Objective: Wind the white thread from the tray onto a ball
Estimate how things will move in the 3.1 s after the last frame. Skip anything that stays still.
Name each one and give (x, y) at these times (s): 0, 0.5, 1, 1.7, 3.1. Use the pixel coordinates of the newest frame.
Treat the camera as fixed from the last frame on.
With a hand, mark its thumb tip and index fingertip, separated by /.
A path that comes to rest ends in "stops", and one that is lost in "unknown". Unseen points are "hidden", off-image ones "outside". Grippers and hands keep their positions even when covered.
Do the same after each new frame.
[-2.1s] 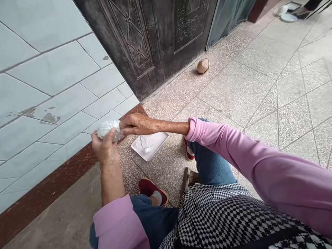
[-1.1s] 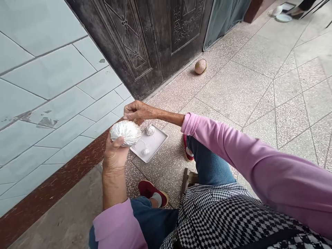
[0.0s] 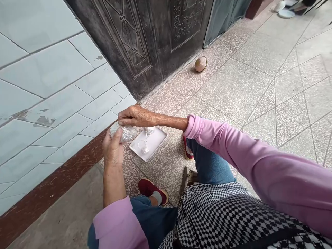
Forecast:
large white thread ball: (116, 133) (128, 134) (96, 131) hidden (107, 130)

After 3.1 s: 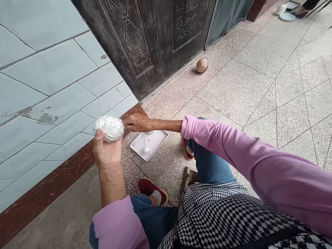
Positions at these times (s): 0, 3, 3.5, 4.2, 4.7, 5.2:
large white thread ball: (109, 128) hidden (131, 133) (115, 130) (106, 133) (120, 133)
right hand: (125, 127)/(130, 128) (124, 132)/(128, 138) (122, 124)/(130, 128) (126, 123)/(130, 127) (125, 137)/(130, 141) (122, 125)/(128, 127)

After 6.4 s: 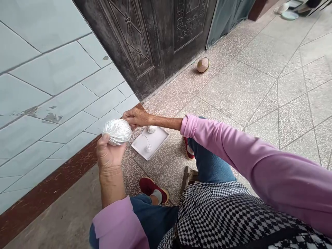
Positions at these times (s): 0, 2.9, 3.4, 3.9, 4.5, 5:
large white thread ball: (117, 131) hidden hidden (60, 152) (77, 136) (90, 135)
right hand: (121, 121)/(125, 123) (166, 99)/(170, 98) (186, 97)/(188, 99) (161, 101)/(158, 102) (135, 113)/(137, 116) (163, 103)/(158, 105)

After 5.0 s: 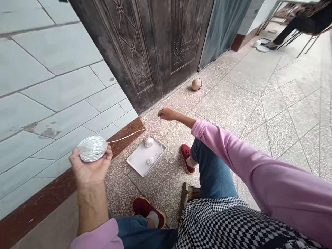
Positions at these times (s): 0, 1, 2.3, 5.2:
large white thread ball: (89, 150) (117, 147) hidden (131, 148)
right hand: (162, 118)/(157, 119) (123, 138)/(125, 140) (123, 139)/(130, 139) (125, 137)/(131, 140)

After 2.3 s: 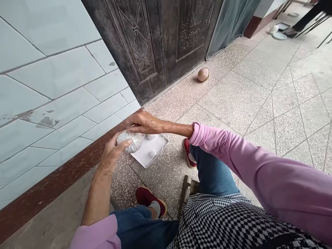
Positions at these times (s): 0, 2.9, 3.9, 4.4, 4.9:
large white thread ball: hidden (134, 141) (109, 134) (126, 138) (135, 141)
right hand: (126, 131)/(133, 131) (127, 129)/(134, 132) (131, 138)/(135, 143) (124, 130)/(132, 132) (120, 126)/(131, 123)

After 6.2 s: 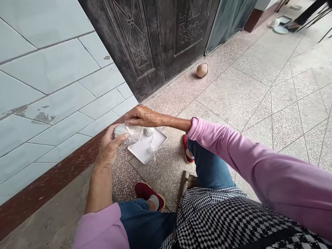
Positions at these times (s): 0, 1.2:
large white thread ball: (126, 133) (115, 129)
left hand: (130, 132)/(123, 125) (114, 129)/(111, 125)
right hand: (125, 124)/(131, 127) (117, 138)/(120, 129)

